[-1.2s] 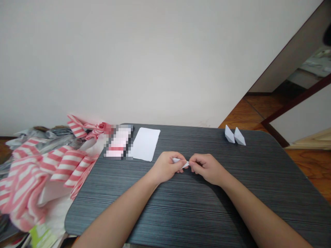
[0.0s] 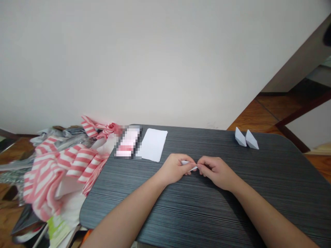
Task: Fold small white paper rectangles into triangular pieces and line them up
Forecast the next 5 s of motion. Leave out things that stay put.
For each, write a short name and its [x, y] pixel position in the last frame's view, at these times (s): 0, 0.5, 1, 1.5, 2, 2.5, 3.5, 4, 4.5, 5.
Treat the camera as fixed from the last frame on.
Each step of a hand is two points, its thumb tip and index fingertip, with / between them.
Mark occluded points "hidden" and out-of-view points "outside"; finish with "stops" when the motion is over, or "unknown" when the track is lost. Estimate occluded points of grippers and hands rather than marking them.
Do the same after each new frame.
folded white paper piece: [190, 165] [190, 165] [189, 166] [192, 163] [198, 164] [197, 167] [196, 164] [197, 164] stops
left hand: [195, 164]/[197, 168] [194, 164]/[196, 168] [193, 159]/[193, 158] [192, 157]/[190, 157] [195, 163]/[196, 158] [202, 174]/[202, 161] [198, 168]/[196, 157] [199, 167]/[199, 158] [198, 166]/[201, 155] [198, 165]/[201, 155]
right hand: [199, 166]/[200, 172] [198, 167]/[199, 172] [200, 165]/[202, 171] [201, 164]/[197, 157] [205, 159]/[203, 152] [201, 164]/[199, 152] [200, 167]/[195, 155] [201, 162]/[196, 153] [199, 165]/[198, 163] [202, 161]/[196, 157]

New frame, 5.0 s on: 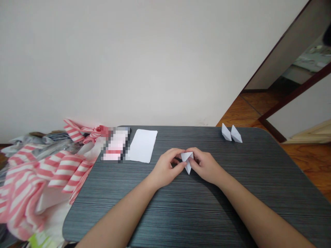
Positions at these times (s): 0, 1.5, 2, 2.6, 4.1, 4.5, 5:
left hand: [186, 164]/[189, 153] [182, 162]/[184, 155] [178, 161]/[185, 153] [186, 169]/[189, 154] [183, 157]/[185, 159] [181, 155]/[186, 157] [184, 160]/[185, 161]
right hand: [190, 159]/[184, 156] [189, 164]/[183, 154] [189, 162]/[181, 157] [190, 162]/[188, 159] [188, 169]/[182, 157] [190, 163]/[182, 154] [190, 159]/[193, 166]

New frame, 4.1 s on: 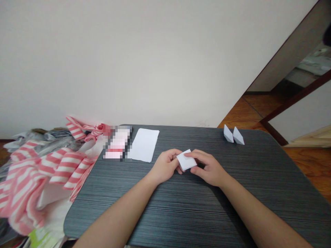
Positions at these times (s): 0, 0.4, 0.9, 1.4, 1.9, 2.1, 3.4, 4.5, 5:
left hand: [186, 156]/[187, 159] [183, 155]/[188, 157] [186, 159]/[187, 161] [188, 163]/[189, 163] [187, 161]/[187, 162] [187, 161]/[187, 162] [188, 162]/[188, 164] [186, 156]/[187, 163] [189, 161]/[187, 162]
right hand: [191, 169]/[185, 157] [192, 163]/[185, 153] [192, 159]/[195, 166] [192, 158]/[196, 167] [193, 157]/[197, 167] [192, 158]/[197, 167] [192, 157]/[197, 168] [192, 157]/[198, 167] [192, 156]/[198, 165]

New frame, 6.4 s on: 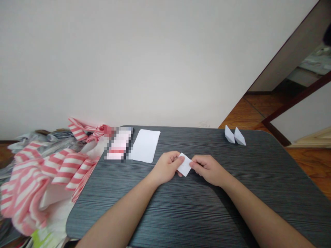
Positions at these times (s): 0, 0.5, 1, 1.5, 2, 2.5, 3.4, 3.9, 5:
right hand: [191, 164]/[194, 171] [189, 170]/[188, 164] [193, 163]/[189, 166] [194, 159]/[193, 164] [193, 159]/[193, 163] [192, 159]/[192, 162] [190, 161]/[192, 168] [188, 162]/[191, 169] [191, 162]/[194, 169]

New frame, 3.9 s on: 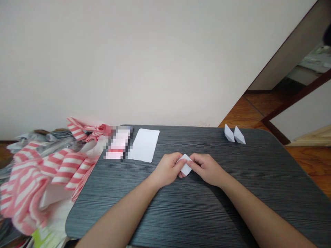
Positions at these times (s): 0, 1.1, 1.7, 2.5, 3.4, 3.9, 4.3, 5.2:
right hand: [188, 162]/[191, 168] [191, 161]/[194, 168] [192, 160]/[197, 169] [190, 164]/[194, 171] [193, 161]/[198, 170] [193, 161]/[196, 171] [194, 162]/[190, 159] [192, 161]/[189, 157]

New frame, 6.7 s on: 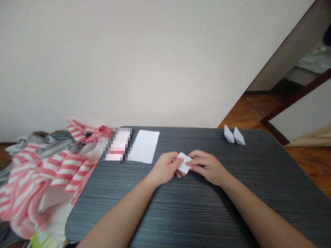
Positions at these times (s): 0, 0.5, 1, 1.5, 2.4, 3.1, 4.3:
right hand: [191, 167]/[185, 166] [191, 163]/[190, 166] [191, 161]/[189, 158] [191, 161]/[194, 169] [192, 160]/[196, 171] [191, 161]/[195, 172] [194, 158]/[195, 165]

